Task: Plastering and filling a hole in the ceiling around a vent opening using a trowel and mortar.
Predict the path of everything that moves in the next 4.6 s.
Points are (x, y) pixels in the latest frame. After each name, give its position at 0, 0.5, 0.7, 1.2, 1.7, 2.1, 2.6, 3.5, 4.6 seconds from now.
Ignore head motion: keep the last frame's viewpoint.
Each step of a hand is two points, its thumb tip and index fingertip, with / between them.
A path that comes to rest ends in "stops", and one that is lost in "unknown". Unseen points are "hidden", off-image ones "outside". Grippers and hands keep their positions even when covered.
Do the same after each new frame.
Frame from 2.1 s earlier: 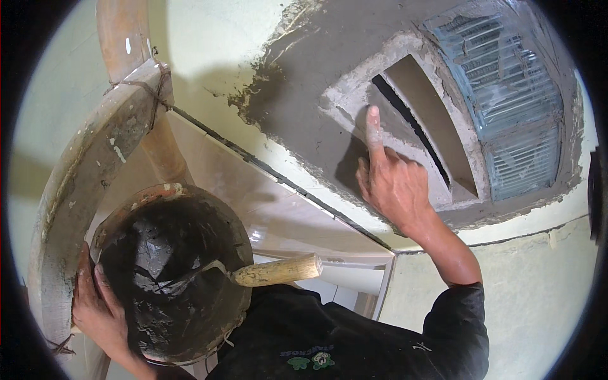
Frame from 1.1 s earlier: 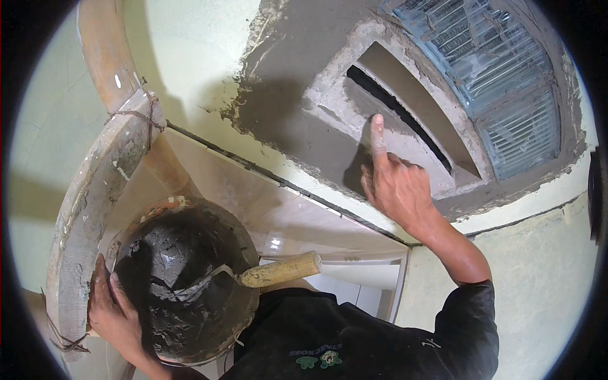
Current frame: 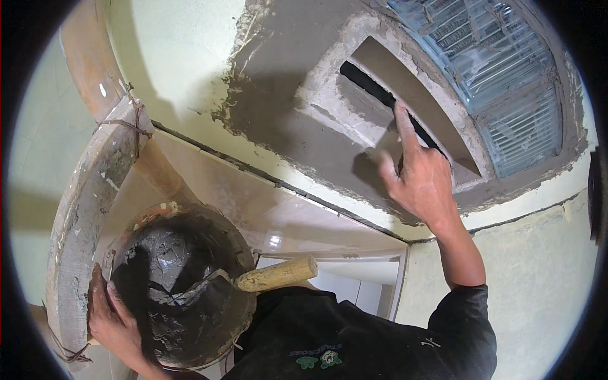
right hand: (387, 160)/(404, 106) (380, 146)/(398, 95) (380, 145)/(395, 102) (386, 136)/(387, 82) (398, 136)/(394, 79) (388, 130)/(376, 70) (383, 126)/(365, 66) (411, 146)/(400, 91) (403, 142)/(402, 83)

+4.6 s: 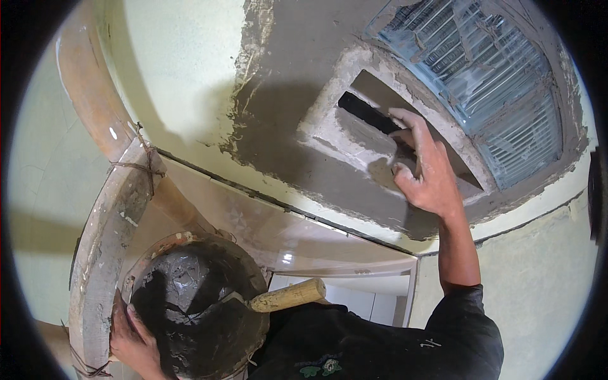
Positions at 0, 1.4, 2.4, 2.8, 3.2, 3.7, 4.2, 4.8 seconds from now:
right hand: (403, 166)/(399, 108) (390, 201)/(402, 158) (357, 188)/(356, 129) (380, 186)/(375, 134) (408, 181)/(415, 125) (386, 176)/(394, 128) (352, 202)/(342, 141) (302, 290)/(278, 261)

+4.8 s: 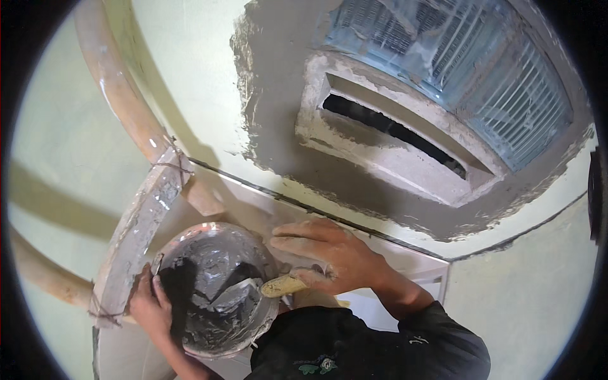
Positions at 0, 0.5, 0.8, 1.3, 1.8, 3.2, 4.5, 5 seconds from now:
mortar bucket with wire handle: (215, 288) (212, 288) (214, 286) (218, 286) (219, 282) (203, 258) (208, 286) (215, 287)
trowel with wooden handle: (266, 288) (266, 288) (266, 288) (266, 288) (266, 288) (266, 288) (246, 289) (240, 253)
right hand: (302, 274)/(279, 243) (295, 336)/(269, 333) (277, 322)/(241, 320) (288, 326)/(252, 319) (268, 344)/(231, 341) (261, 331)/(254, 326) (269, 296)/(273, 280) (254, 242)/(256, 205)

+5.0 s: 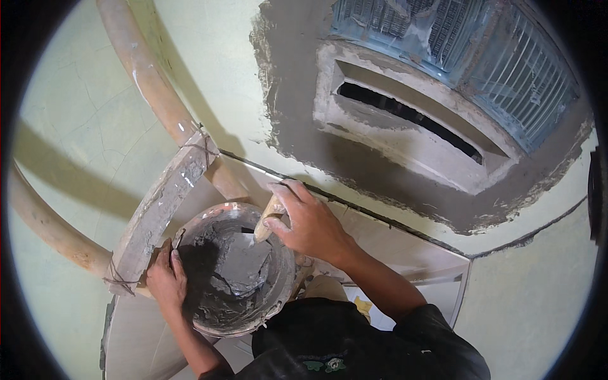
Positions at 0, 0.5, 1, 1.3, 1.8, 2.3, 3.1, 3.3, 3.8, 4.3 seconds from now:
mortar bucket with wire handle: (233, 269) (232, 267) (225, 266) (220, 266) (225, 248) (224, 258) (243, 278) (239, 278) (245, 291) (308, 308)
trowel with wooden handle: (258, 236) (257, 235) (257, 235) (252, 229) (241, 225) (233, 251) (228, 239) (214, 228) (237, 240) (335, 250)
left hand: (172, 253)/(167, 240) (171, 252)/(166, 242) (156, 262)/(167, 253) (129, 307)/(111, 288) (126, 245)/(117, 245) (109, 232)/(97, 227) (102, 222)/(90, 231) (112, 214)/(95, 211) (116, 203)/(107, 218) (122, 201)/(109, 216)
right hand: (271, 222)/(274, 187) (227, 340)/(220, 327) (228, 345)/(212, 330) (235, 312)/(209, 284) (248, 294)/(215, 276) (199, 207)/(202, 222) (202, 231)/(201, 228) (213, 211)/(209, 215) (240, 243)/(224, 250) (356, 299)/(335, 294)

